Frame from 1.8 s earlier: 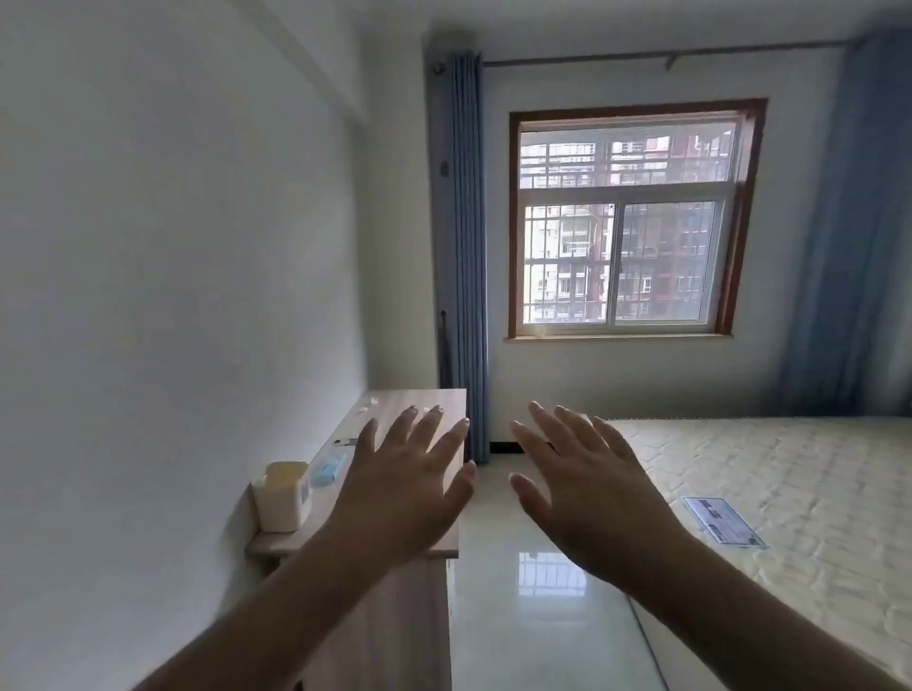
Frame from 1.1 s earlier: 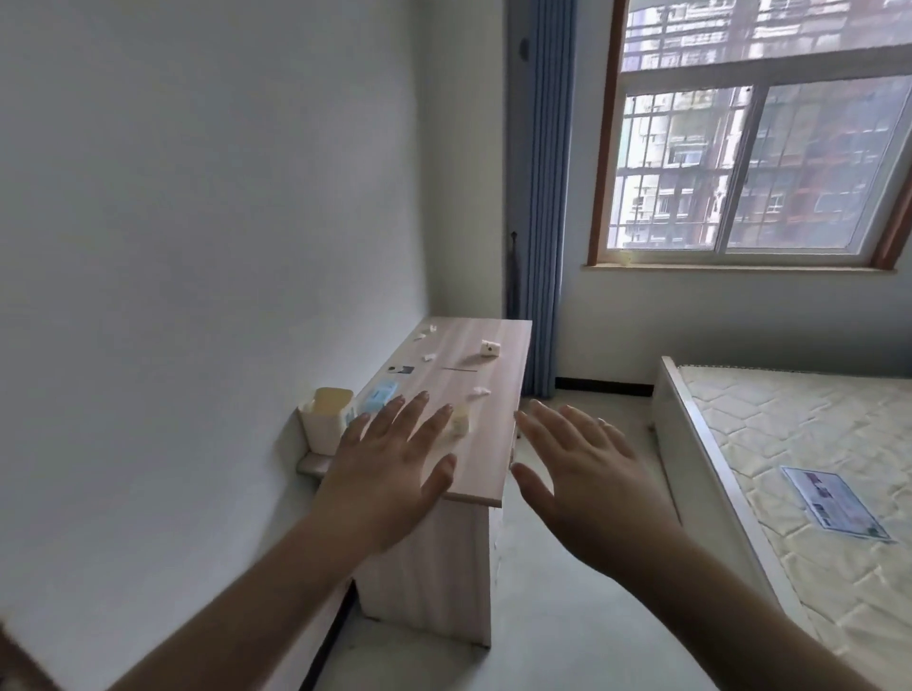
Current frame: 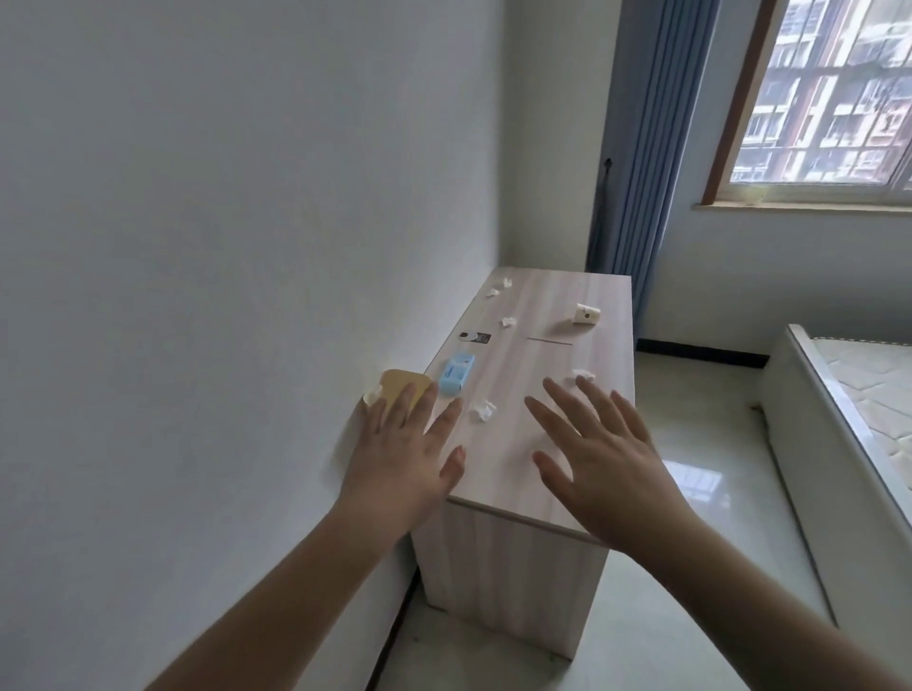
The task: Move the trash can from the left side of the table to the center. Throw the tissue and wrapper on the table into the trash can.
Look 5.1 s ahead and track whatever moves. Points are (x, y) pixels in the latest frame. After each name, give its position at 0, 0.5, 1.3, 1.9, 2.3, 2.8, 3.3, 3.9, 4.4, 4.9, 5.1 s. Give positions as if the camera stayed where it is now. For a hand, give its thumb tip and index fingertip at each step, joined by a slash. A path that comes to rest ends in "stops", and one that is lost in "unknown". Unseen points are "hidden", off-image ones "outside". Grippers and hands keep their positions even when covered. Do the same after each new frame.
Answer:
small cream trash can: (402, 398) (402, 398) (402, 398) (402, 398) (401, 405) (416, 410) (443, 424) (429, 412) (407, 403) (416, 403) (415, 406)
left hand: (463, 437)/(459, 386) (449, 409)/(440, 375) (383, 400)/(378, 382) (387, 424)/(375, 401) (382, 421)/(363, 425) (376, 397)/(373, 406) (403, 401)/(415, 416) (409, 395)/(410, 406) (383, 389)/(384, 400) (389, 394)/(389, 399) (388, 398)/(387, 402)
right hand: (532, 453)/(529, 397) (511, 398)/(510, 363) (409, 389)/(417, 365) (419, 395)/(433, 376) (420, 390)/(430, 387) (444, 401)/(440, 400) (471, 411)/(468, 410) (460, 393)/(457, 401) (456, 392)/(451, 397) (478, 396)/(482, 384) (476, 411)/(477, 394)

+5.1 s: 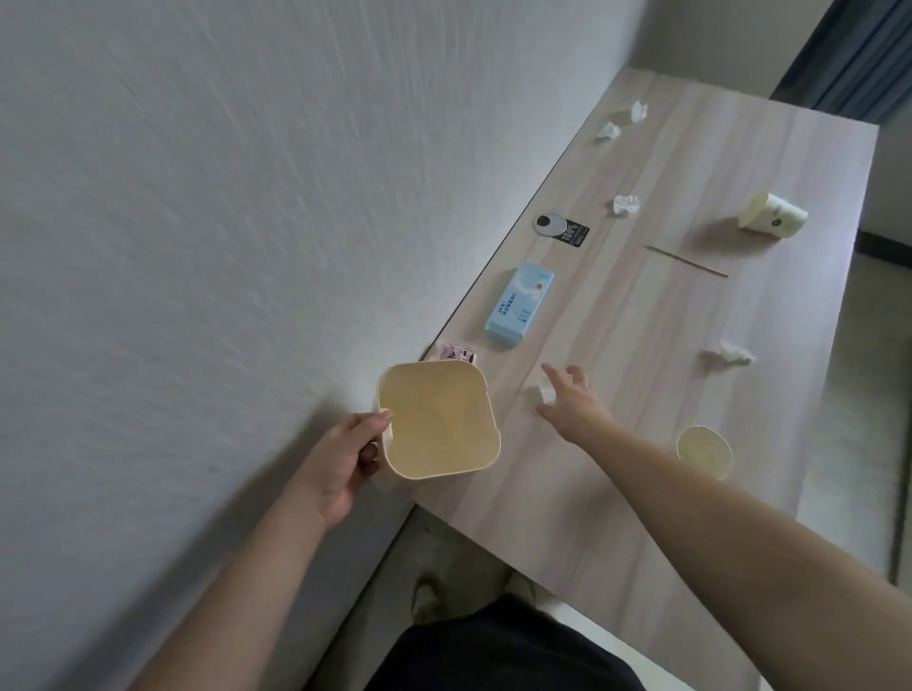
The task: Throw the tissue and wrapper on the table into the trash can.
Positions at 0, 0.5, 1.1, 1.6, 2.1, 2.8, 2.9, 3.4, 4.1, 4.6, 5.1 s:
small cream trash can: (437, 420) (442, 414) (439, 409) (418, 416) (408, 442) (440, 461) (453, 466) (430, 537) (510, 636) outside outside
pink cartoon wrapper: (455, 355) (455, 355) (455, 355) (455, 355) (460, 387) (520, 371) (509, 397) (416, 518) (478, 595) (678, 670) outside
left hand: (389, 417)/(386, 423) (396, 414)/(388, 425) (396, 409)/(389, 421) (372, 421)/(362, 433) (359, 457)/(354, 470) (394, 470)/(385, 484) (404, 474)/(397, 486) (385, 535)/(381, 537) (456, 617)/(454, 583) outside/(630, 639) outside/(734, 661)
right hand: (540, 404)/(547, 366) (552, 397)/(549, 397) (480, 386)/(454, 359) (452, 350)/(451, 330) (469, 396)/(461, 372) (518, 376)/(517, 365) (507, 404)/(509, 394) (418, 524)/(418, 491) (606, 638)/(613, 599) outside outside

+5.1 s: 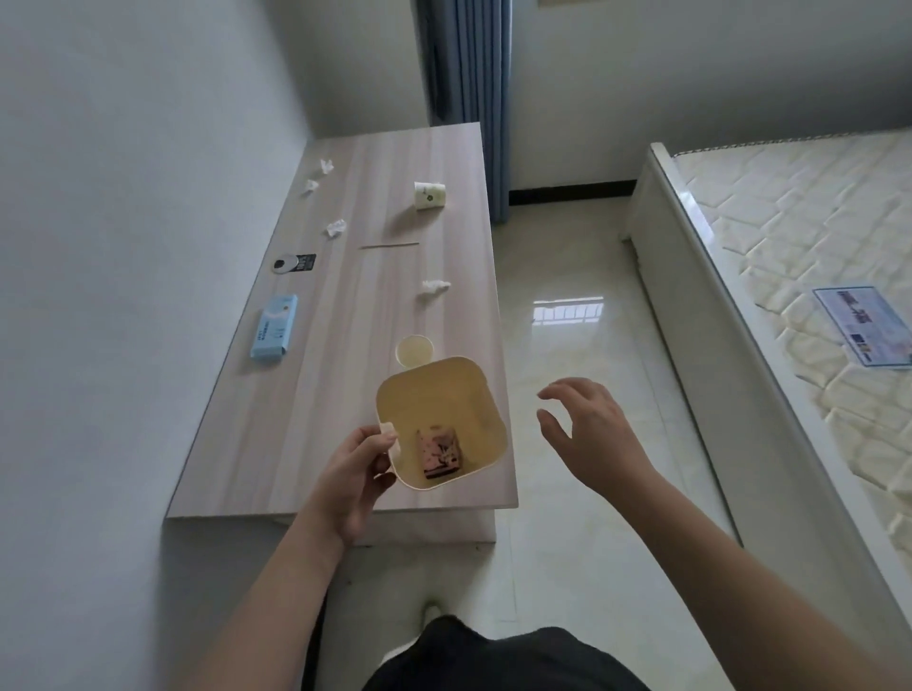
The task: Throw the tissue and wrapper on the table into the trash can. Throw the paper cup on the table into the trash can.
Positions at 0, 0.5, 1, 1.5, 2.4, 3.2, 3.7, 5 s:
small cream trash can: (440, 423) (391, 392) (340, 387) (360, 377) (422, 378) (438, 451) (440, 498) (546, 357)
pink cartoon wrapper: (440, 450) (379, 405) (322, 384) (360, 370) (435, 372) (438, 487) (447, 559) (577, 369)
white paper cup: (415, 353) (415, 353) (415, 353) (415, 356) (426, 366) (404, 450) (410, 498) (533, 374)
left hand: (396, 440)/(397, 437) (352, 409)/(349, 415) (303, 405)/(298, 412) (334, 398)/(324, 410) (399, 396)/(397, 411) (417, 482)/(406, 495) (410, 534)/(402, 539) (523, 369)/(512, 384)
right hand: (543, 412)/(543, 397) (485, 380)/(487, 365) (414, 362)/(408, 320) (421, 372)/(400, 343) (434, 383)/(429, 366) (417, 457)/(419, 452) (413, 523)/(414, 505) (562, 378)/(525, 371)

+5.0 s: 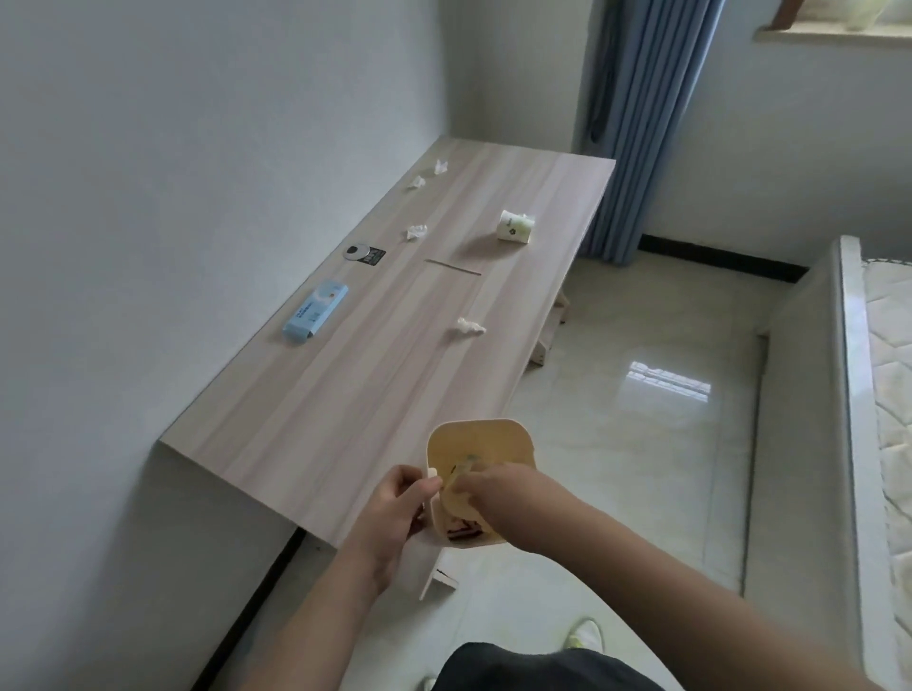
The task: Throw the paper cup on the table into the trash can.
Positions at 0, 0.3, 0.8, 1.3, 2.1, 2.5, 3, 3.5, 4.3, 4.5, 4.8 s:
small cream trash can: (480, 477) (524, 451) (496, 405) (441, 342) (411, 325) (422, 315) (424, 302) (398, 330) (347, 324) (343, 311) (333, 309)
pink cartoon wrapper: (462, 529) (518, 499) (494, 448) (444, 378) (425, 343) (438, 334) (443, 320) (415, 358) hidden hidden hidden
white paper cup: (462, 487) (517, 463) (489, 417) (435, 355) (407, 330) (417, 322) (422, 309) (393, 340) (355, 338) (350, 326) (339, 320)
crumpled white tissue: (469, 326) (469, 326) (469, 326) (469, 326) hidden hidden hidden (423, 395) hidden hidden hidden
left hand: (439, 483)/(433, 487) (488, 455)/(482, 458) (462, 412)/(454, 418) (411, 357)/(405, 362) (391, 344)/(389, 345) (403, 335)/(403, 336) (408, 316)/(408, 324) (379, 353)/(379, 359) (332, 345)/(332, 359) (330, 328)/(330, 348) (321, 328)/(322, 342)
right hand: (487, 509)/(456, 480) (552, 442)/(535, 434) (563, 384)/(556, 375) (505, 326)/(507, 326) (477, 323)/(451, 322) (458, 287)/(454, 293) (430, 268)/(419, 274) (409, 295)/(399, 303) (378, 259)/(367, 260) (357, 259)/(347, 258) (336, 289)/(312, 280)

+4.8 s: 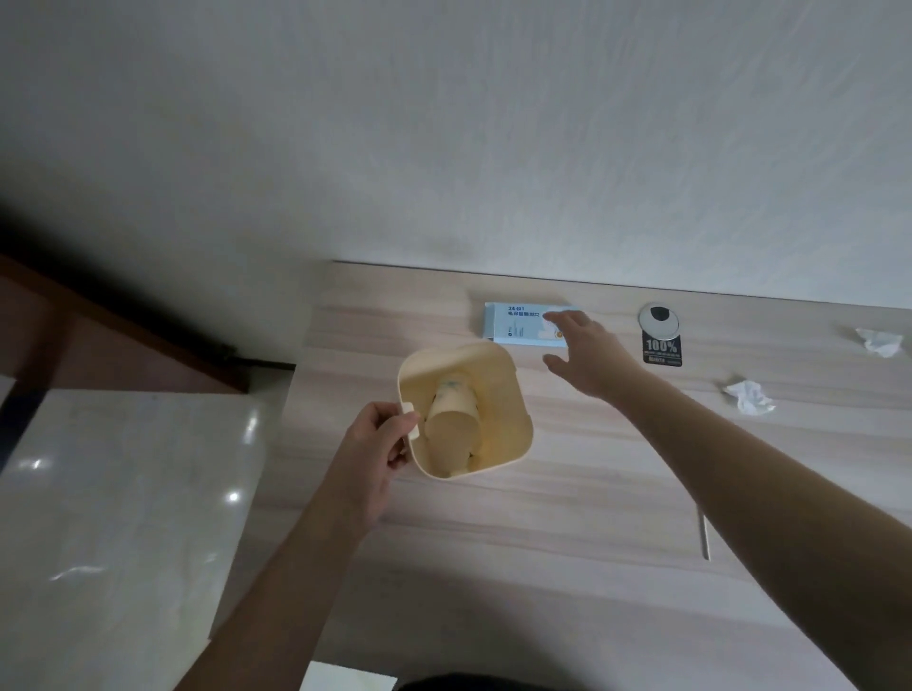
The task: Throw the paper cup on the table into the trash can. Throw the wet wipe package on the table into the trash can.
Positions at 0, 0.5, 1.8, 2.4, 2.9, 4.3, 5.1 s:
small cream trash can: (465, 409) (457, 400) (460, 469) (438, 508) (430, 523) (447, 539) (453, 531)
white paper cup: (452, 425) (446, 409) (444, 488) (409, 546) (410, 555) (453, 568) (438, 549)
light blue wet wipe package: (530, 323) (529, 328) (502, 463) (415, 467) (407, 478) (437, 483) (425, 473)
left hand: (414, 419)/(407, 421) (408, 411)/(402, 416) (407, 473)/(404, 472) (396, 510)/(380, 501) (384, 526)/(372, 512) (389, 512)/(386, 519) (389, 502)/(402, 490)
right hand: (546, 358)/(549, 314) (538, 353)/(544, 300) (511, 508)/(518, 440) (416, 488)/(439, 467) (416, 485)/(429, 505) (472, 495)/(477, 473) (521, 509)/(523, 476)

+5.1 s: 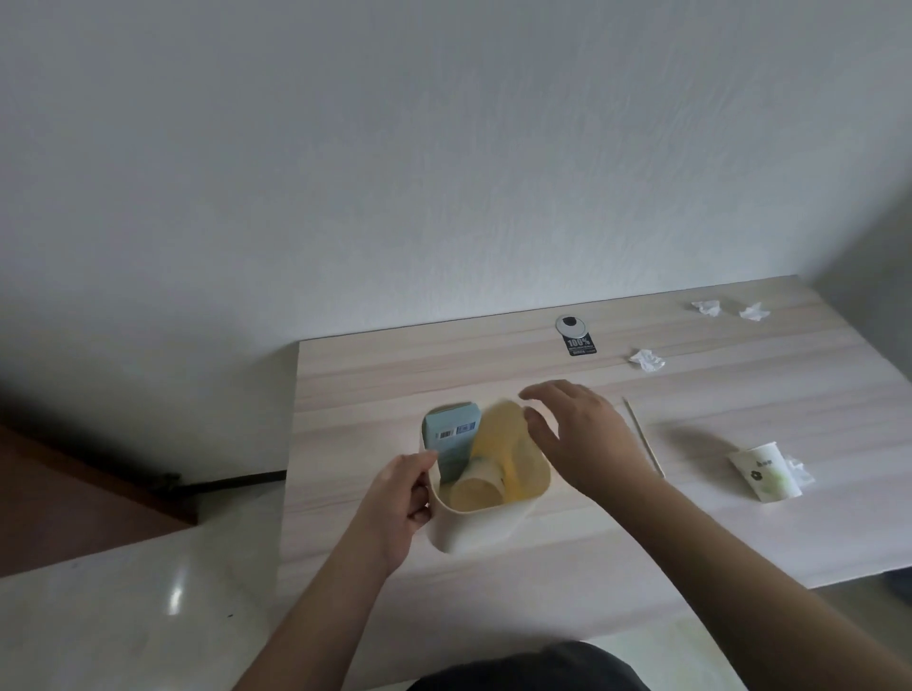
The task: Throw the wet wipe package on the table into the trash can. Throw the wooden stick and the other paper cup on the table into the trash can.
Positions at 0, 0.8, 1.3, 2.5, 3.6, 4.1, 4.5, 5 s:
small cream trash can: (484, 470) (592, 440) (623, 423) (620, 418) (644, 457) (696, 440) (732, 430) (742, 419)
pink cartoon wrapper: hidden hidden (630, 471) (621, 463) hidden hidden (728, 472) hidden
white paper cup: (477, 487) (582, 463) (625, 435) (616, 433) (632, 467) (681, 454) (721, 443) (735, 434)
light blue wet wipe package: (450, 437) (560, 408) (590, 393) (588, 392) (615, 419) (669, 406) (700, 398) (711, 391)
thin wooden stick: (643, 436) (643, 436) (643, 436) (694, 383) hidden hidden hidden hidden
white paper cup: (767, 472) (767, 472) (767, 472) (767, 472) (767, 472) (767, 472) (767, 472) (807, 414)
left hand: (433, 457)/(435, 460) (546, 432)/(538, 430) (576, 427)/(577, 429) (582, 424)/(572, 428) (605, 432)/(596, 441) (660, 420)/(641, 431) (693, 421)/(683, 428) (712, 412)/(690, 422)
right hand: (530, 410)/(524, 395) (701, 460)/(700, 449) (693, 453)/(688, 447) (749, 420)/(747, 417) (756, 449)/(744, 443) (812, 472)/(803, 453) (777, 461)/(761, 440) (818, 411)/(818, 408)

